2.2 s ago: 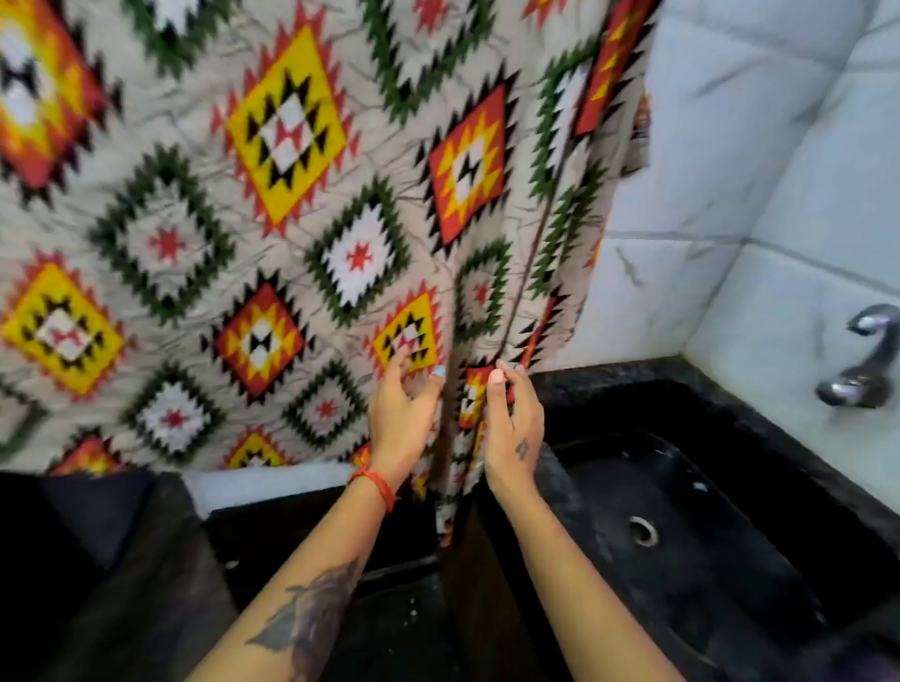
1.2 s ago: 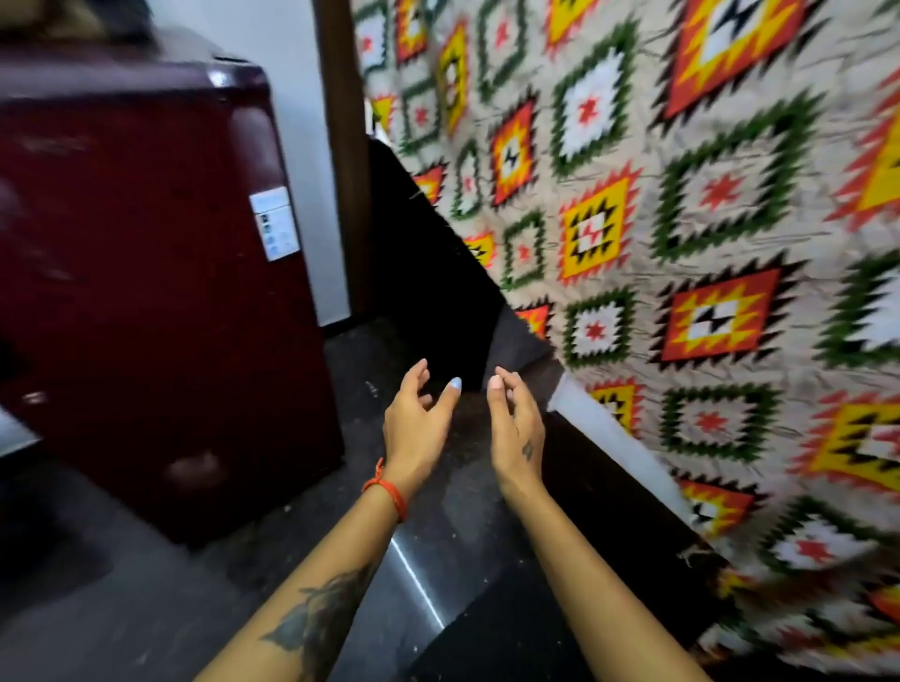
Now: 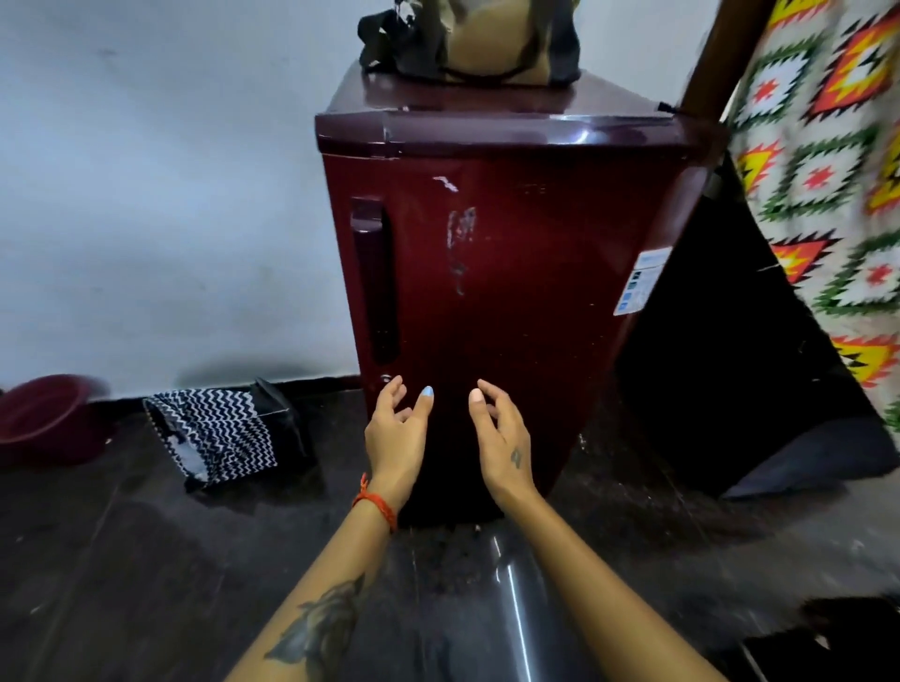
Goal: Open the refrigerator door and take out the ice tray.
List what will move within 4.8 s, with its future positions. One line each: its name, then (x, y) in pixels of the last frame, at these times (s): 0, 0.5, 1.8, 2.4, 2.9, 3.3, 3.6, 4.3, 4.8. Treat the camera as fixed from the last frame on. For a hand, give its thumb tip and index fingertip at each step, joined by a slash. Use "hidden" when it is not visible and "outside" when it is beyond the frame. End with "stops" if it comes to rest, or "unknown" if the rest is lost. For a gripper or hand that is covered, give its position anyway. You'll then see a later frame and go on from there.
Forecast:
maroon refrigerator door: (499, 302) (499, 302) (514, 298) (512, 335) (557, 394) (616, 420) (666, 441) (725, 431) (765, 417)
left hand: (427, 387)/(400, 371) (371, 307)/(347, 298) (359, 295)/(372, 331) (387, 331)/(331, 313) (544, 465)/(474, 422) (732, 589)/(645, 497) (793, 607)/(766, 542) outside/(888, 499) outside
right hand: (472, 391)/(477, 376) (370, 284)/(397, 274) (364, 283)/(385, 280) (414, 367)/(431, 358) (607, 488)/(607, 495) (825, 558)/(792, 522) outside outside outside

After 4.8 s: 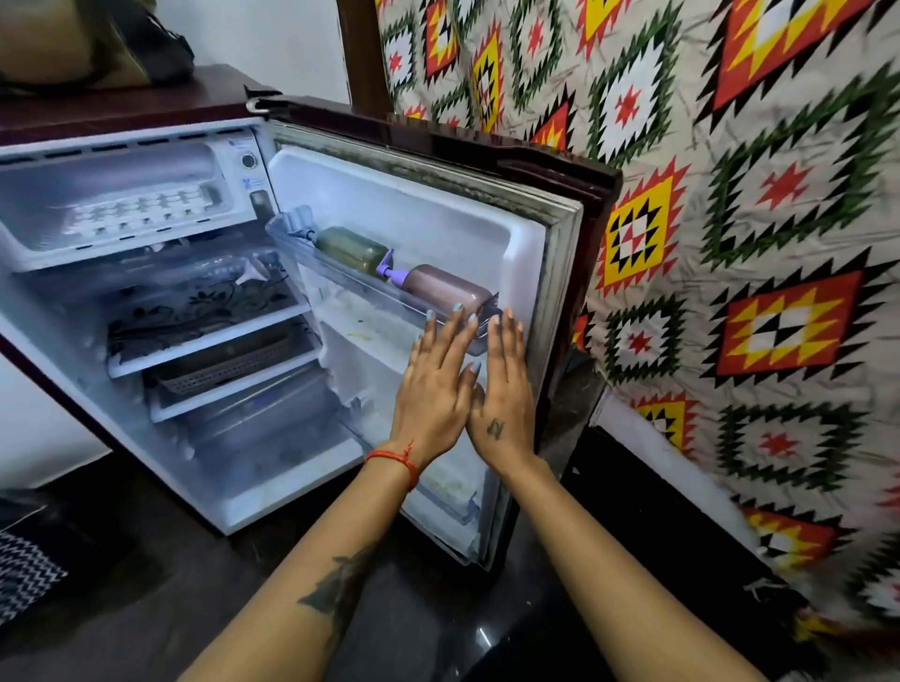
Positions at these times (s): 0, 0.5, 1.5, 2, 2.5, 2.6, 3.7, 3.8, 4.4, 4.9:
maroon refrigerator door: (429, 323) (430, 314) (470, 300) stops
white plastic ice tray: (138, 211) (138, 211) (138, 211) (138, 211) (138, 211) (138, 211) (123, 207) (123, 211) (143, 272) (207, 309)
left hand: (474, 361)/(471, 313) (474, 339)/(454, 310) (241, 356)/(227, 348) (160, 315)/(150, 310) (108, 254)/(82, 256) (95, 241)/(68, 243) (59, 233)/(51, 235) (57, 239)/(49, 238) (66, 306)/(61, 296) (127, 344)/(119, 331)
right hand: (472, 360)/(503, 317) (510, 333)/(541, 288) (273, 345)/(298, 324) (188, 310)/(210, 289) (167, 245)/(195, 232) (167, 229)/(193, 217) (181, 204)/(207, 195) (179, 207)/(205, 200) (202, 271)/(208, 266) (266, 320)/(269, 306)

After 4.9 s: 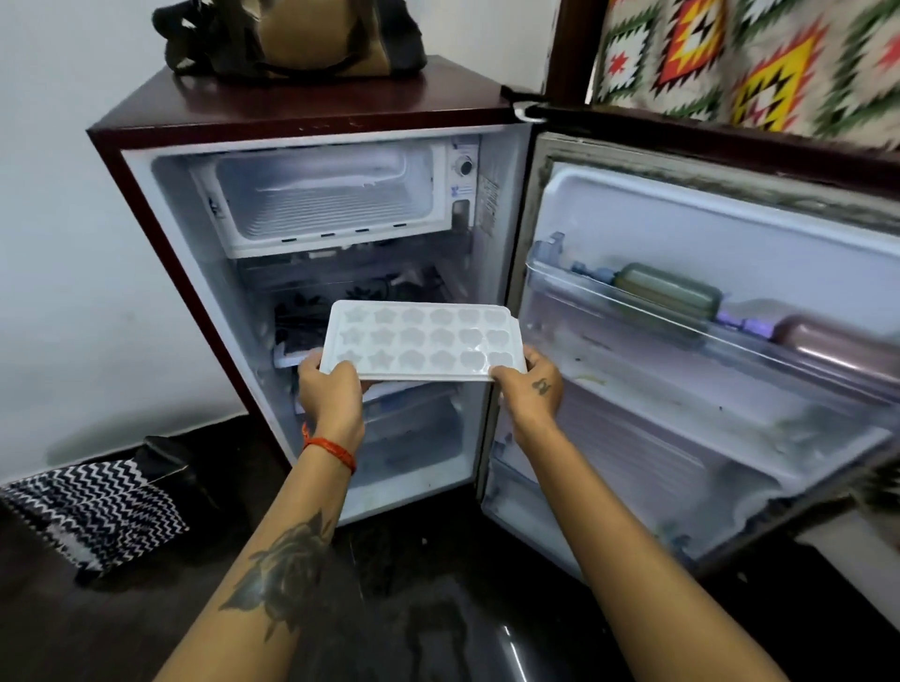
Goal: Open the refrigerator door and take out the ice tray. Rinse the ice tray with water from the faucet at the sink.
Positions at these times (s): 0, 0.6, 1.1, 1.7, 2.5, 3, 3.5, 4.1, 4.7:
white plastic ice tray: (423, 340) (566, 485) (705, 580) outside hidden hidden hidden hidden hidden
left hand: (345, 370)/(334, 351) (460, 498)/(446, 468) (579, 546)/(579, 501) outside outside unknown
right hand: (496, 371)/(499, 353) (662, 554)/(671, 514) outside outside unknown

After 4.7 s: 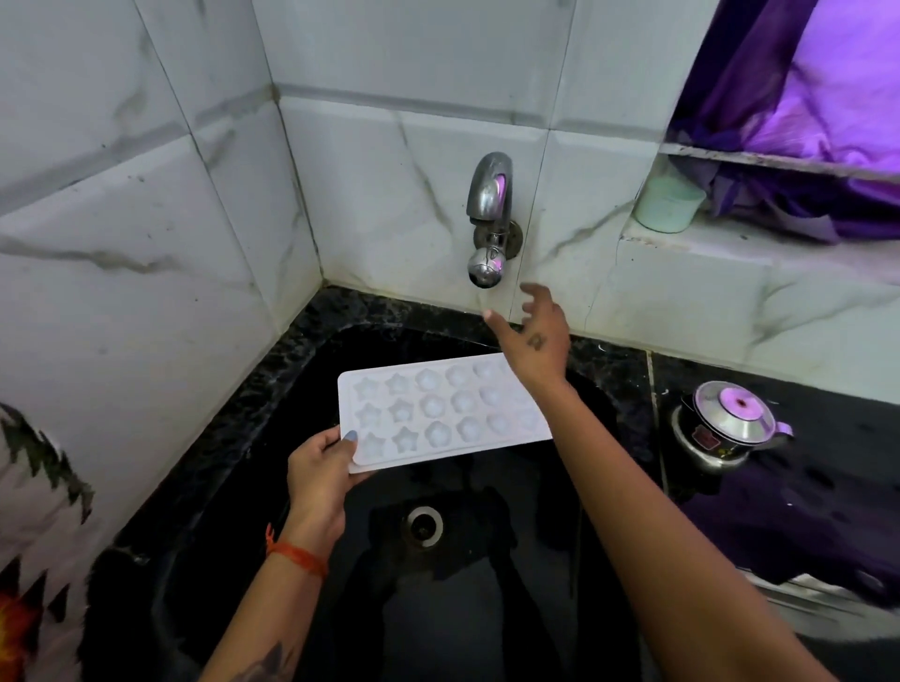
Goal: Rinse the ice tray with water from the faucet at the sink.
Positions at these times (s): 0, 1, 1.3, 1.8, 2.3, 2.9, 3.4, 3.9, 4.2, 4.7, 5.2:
white plastic ice tray: (444, 411) (442, 402) (438, 413) (432, 434) (445, 411) (485, 409) (490, 397) (419, 404) (408, 426) (401, 423) (429, 396)
left hand: (355, 434)/(360, 425) (348, 425)/(353, 415) (344, 436)/(350, 427) (336, 434)/(353, 435) (342, 423)/(365, 425) (388, 436)/(397, 414) (409, 428)/(399, 379) (334, 454)/(323, 404) (315, 481)/(312, 440) (307, 439)/(307, 412) (338, 440)/(329, 397)
right hand: (484, 311)/(518, 287) (470, 277)/(476, 264) (505, 319)/(532, 299) (516, 421)/(528, 405) (534, 420)/(545, 411) (577, 415)/(576, 408) (568, 440)/(571, 414) (493, 436)/(500, 405) (482, 444)/(486, 415) (471, 461)/(488, 431) (500, 418)/(514, 394)

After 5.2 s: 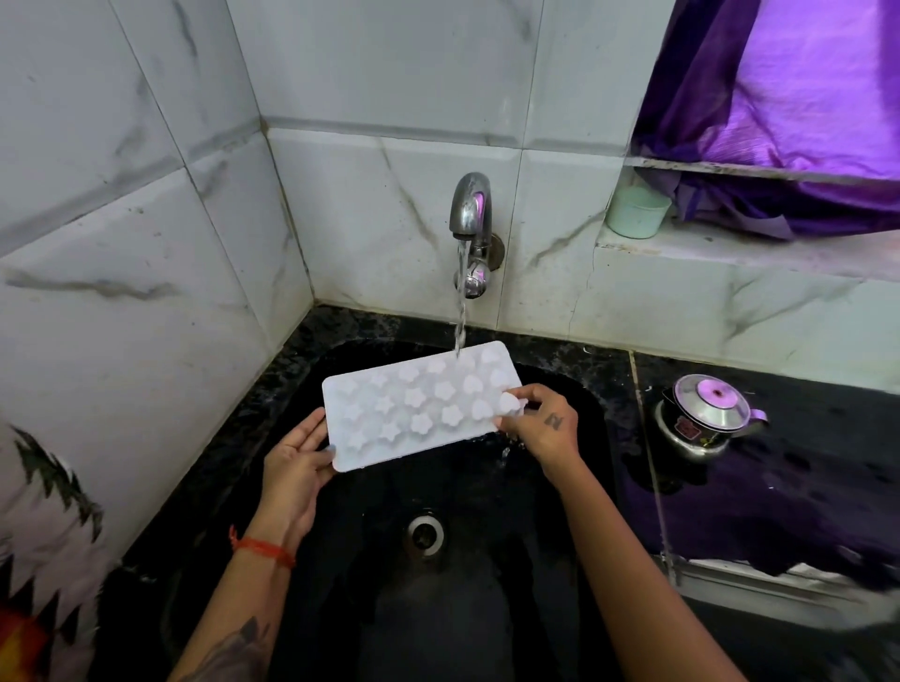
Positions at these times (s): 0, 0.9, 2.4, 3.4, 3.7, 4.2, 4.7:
white plastic ice tray: (423, 405) (460, 404) (492, 422) (503, 405) (481, 405) (434, 413) (403, 418)
left hand: (338, 453)/(326, 411) (384, 444)/(391, 444) (405, 429)/(413, 413) (427, 417)/(420, 382) (399, 410)/(392, 387) (350, 410)/(346, 394) (312, 411)/(320, 408)
right hand: (493, 422)/(505, 398) (498, 389)/(521, 357) (572, 399)/(569, 413) (580, 395)/(576, 390) (553, 394)/(553, 390) (513, 398)/(515, 392) (478, 394)/(490, 379)

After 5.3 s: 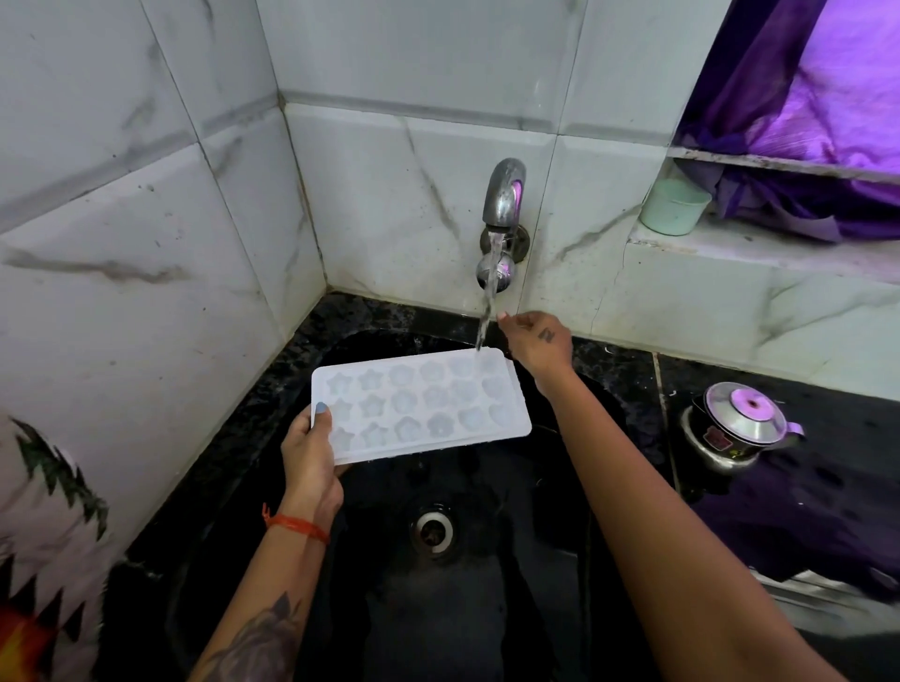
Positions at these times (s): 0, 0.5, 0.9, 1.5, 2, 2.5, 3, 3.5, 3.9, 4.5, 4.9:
white plastic ice tray: (419, 405) (432, 410) (438, 418) (443, 434) (459, 458) (464, 462) stops
left hand: (325, 403)/(331, 395) (340, 403)/(346, 397) (345, 407)/(352, 402) (343, 422)/(352, 415) (348, 430)/(372, 444) (347, 433)/(369, 451) (342, 436)/(361, 459) (342, 434)/(361, 460) (340, 432)/(357, 453) stops
right hand: (500, 306)/(509, 329) (478, 257)/(495, 293) (482, 262)/(482, 287) (511, 407)/(516, 394) (533, 434)/(530, 429) (527, 422)/(533, 421) (534, 434)/(530, 433) (559, 400)/(528, 409) (564, 410)/(531, 415) (586, 385)/(528, 421) (565, 407)/(532, 408)

